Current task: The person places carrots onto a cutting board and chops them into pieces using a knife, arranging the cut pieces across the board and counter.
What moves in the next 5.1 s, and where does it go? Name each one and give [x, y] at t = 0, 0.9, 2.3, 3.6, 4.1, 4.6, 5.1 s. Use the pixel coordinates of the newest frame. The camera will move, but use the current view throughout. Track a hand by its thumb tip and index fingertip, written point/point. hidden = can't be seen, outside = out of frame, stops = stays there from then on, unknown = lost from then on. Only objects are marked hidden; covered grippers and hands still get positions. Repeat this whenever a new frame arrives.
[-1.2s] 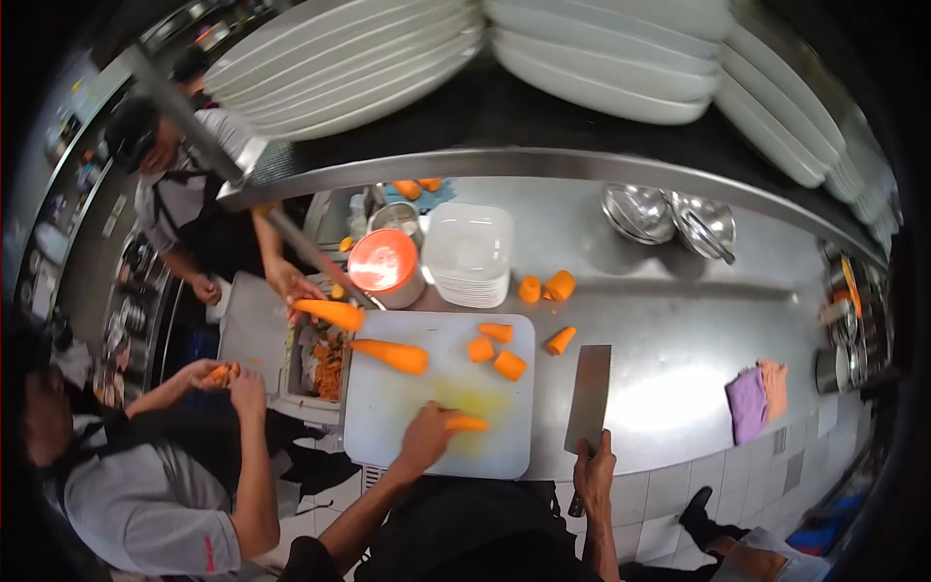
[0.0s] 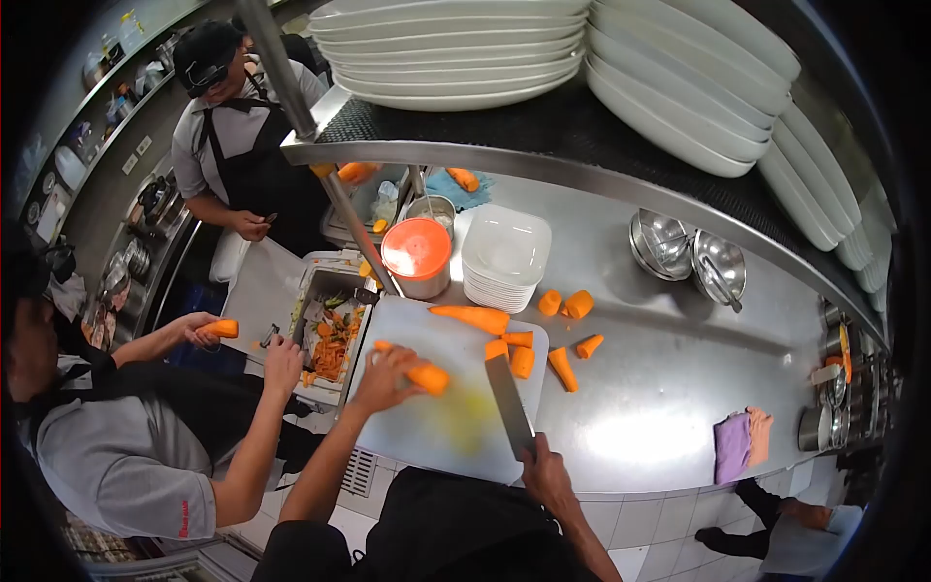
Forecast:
steel cleaver: [511, 407] [456, 409] [452, 396] [454, 403] [455, 401] [444, 380] [461, 391]
large peeled carrot: [412, 370] [428, 386] [424, 385] [428, 386] [424, 382] [415, 375] [432, 400]
left hand: [424, 391]/[424, 361] [442, 403]/[445, 393] [440, 406]/[447, 394] [444, 407]/[449, 396] [444, 407]/[452, 388] [438, 398]/[440, 390] [421, 405]/[419, 390]
right hand: [524, 454]/[533, 444] [481, 470]/[480, 452] [468, 445]/[475, 437] [465, 452]/[470, 443] [460, 447]/[469, 442] [453, 431]/[460, 419] [468, 439]/[477, 429]

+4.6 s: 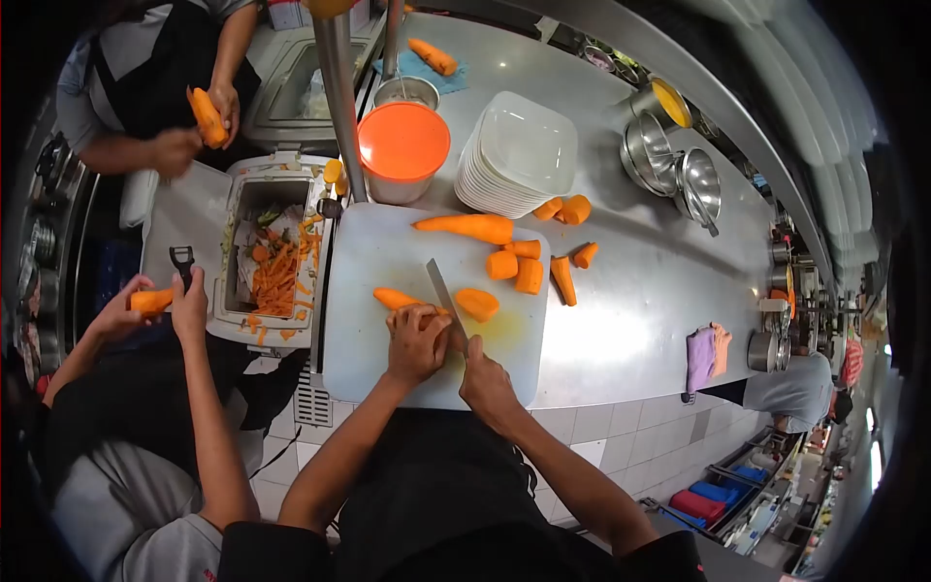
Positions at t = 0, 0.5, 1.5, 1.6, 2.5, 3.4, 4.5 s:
steel cleaver: [447, 306] [478, 320] [452, 365] [451, 364] [443, 350] [455, 365] [608, 391]
large peeled carrot: [412, 306] [440, 334] [452, 349] [452, 348] [448, 344] [457, 366] [446, 350]
left hand: [446, 330]/[449, 321] [428, 342]/[422, 324] [436, 359]/[439, 349] [437, 358]/[440, 348] [431, 360]/[433, 347] [440, 383]/[435, 379] [474, 373]/[468, 351]
right hand: [467, 366]/[473, 351] [492, 375]/[501, 362] [461, 435]/[465, 422] [461, 438]/[464, 423] [453, 424]/[457, 412] [467, 427]/[469, 413] [595, 428]/[604, 423]

